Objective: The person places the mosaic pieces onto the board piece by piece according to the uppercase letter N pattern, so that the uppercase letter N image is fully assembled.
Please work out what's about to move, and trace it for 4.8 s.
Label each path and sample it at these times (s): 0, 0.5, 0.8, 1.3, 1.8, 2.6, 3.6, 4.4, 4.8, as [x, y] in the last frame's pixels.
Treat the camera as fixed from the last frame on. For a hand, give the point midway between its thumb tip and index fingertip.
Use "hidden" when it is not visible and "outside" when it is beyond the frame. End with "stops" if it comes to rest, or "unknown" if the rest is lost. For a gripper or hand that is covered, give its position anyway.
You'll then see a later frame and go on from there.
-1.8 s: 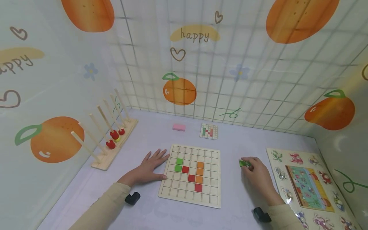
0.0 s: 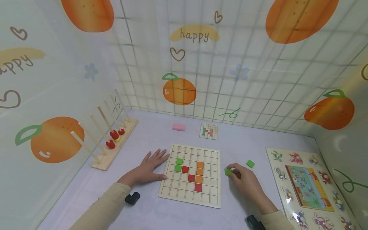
green square mosaic tile: [228, 172] [221, 172] [214, 173] [201, 173] [188, 174] [177, 175] stops
right hand: [227, 170] [221, 171] [215, 171] [200, 172] [187, 173] [176, 175] [175, 176] [179, 175] [188, 176]

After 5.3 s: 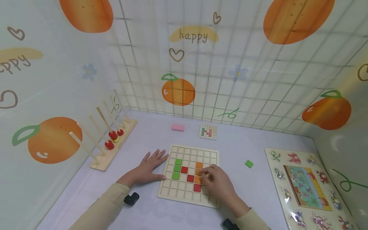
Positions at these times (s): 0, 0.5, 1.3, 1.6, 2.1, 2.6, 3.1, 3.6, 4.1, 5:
green square mosaic tile: [249, 164] [249, 164] [249, 165] [250, 164] [244, 165] [233, 169] [232, 170] [231, 170] [226, 170] [205, 176]
right hand: [199, 175] [217, 172] [242, 164] [246, 164] [245, 165] [233, 169] [230, 170] [230, 169] [226, 169] [205, 175]

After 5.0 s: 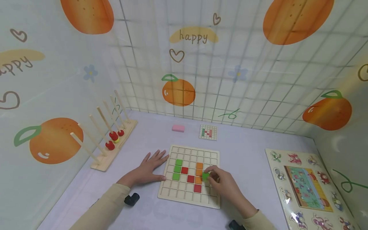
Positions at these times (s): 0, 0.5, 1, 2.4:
green square mosaic tile: [205, 176] [194, 178] [184, 181] [174, 184]
right hand: [205, 176] [193, 178] [184, 181] [174, 184]

